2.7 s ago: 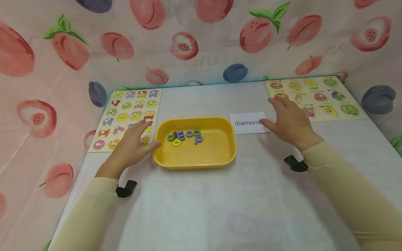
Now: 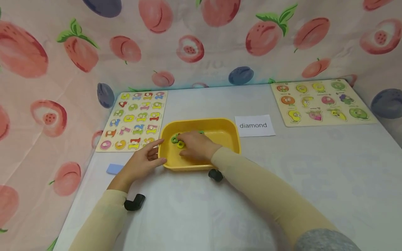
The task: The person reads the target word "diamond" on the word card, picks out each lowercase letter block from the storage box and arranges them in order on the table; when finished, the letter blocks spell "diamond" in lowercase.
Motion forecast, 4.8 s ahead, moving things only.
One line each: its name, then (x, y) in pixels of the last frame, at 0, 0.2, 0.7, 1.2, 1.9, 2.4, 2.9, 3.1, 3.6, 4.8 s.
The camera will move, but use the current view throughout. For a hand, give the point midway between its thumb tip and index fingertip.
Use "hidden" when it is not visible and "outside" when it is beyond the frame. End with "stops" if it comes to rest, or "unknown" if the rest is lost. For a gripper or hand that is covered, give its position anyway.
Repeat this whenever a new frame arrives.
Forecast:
green letter d block: (175, 139) (175, 139) (174, 139) (178, 143) (180, 145) (180, 145) (179, 143) (179, 144) (178, 142) (237, 120)
right hand: (179, 146) (178, 147) (177, 149) (180, 152) (184, 137) (178, 139) (178, 144) (178, 143) (178, 142) (238, 121)

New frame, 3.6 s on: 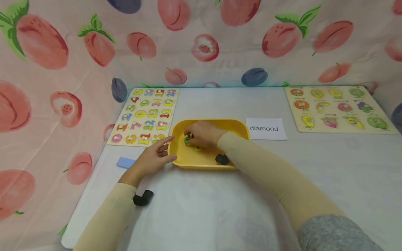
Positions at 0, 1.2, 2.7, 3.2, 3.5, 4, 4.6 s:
green letter d block: (188, 140) (249, 122) (256, 139) (254, 140) stops
right hand: (187, 140) (250, 123) (258, 137) (255, 139) (254, 139) (253, 139) (257, 131)

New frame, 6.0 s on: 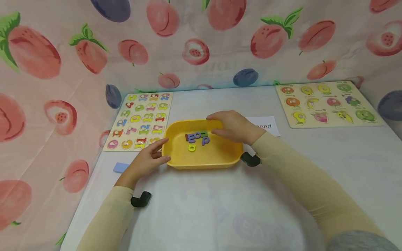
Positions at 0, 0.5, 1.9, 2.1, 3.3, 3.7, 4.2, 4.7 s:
dark red letter i block: (187, 137) (187, 137) (187, 137) (186, 137) (186, 138) (186, 138) (185, 137) (190, 130)
right hand: (211, 126) (200, 128) (186, 138) (186, 138) (186, 140) (186, 140) (184, 140) (189, 133)

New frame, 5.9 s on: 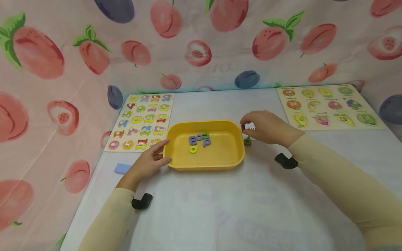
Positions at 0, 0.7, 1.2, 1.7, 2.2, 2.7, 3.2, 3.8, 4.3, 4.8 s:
dark red letter i block: (243, 128) (257, 134) (254, 138) stops
right hand: (243, 130) (257, 136) (254, 138) (253, 139) (252, 139) (252, 140) (252, 140) (253, 133) (240, 133) (216, 144)

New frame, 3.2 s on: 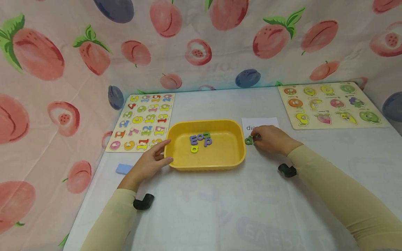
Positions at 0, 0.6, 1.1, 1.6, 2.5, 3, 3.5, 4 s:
right hand: (254, 140) (254, 132) (241, 132) (217, 143) (199, 148) (198, 150) stops

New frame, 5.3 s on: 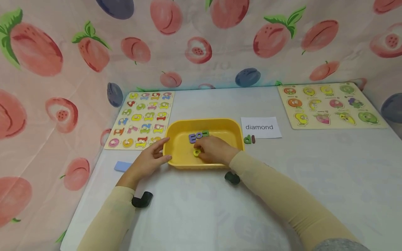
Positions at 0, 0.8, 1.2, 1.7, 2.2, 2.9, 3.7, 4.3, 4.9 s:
yellow letter a block: (197, 152) (204, 144) (220, 136) (240, 133) (255, 132) (260, 136) stops
right hand: (198, 152) (205, 144) (221, 137) (242, 134) (256, 133) (261, 136) (260, 138) (260, 138) (258, 131)

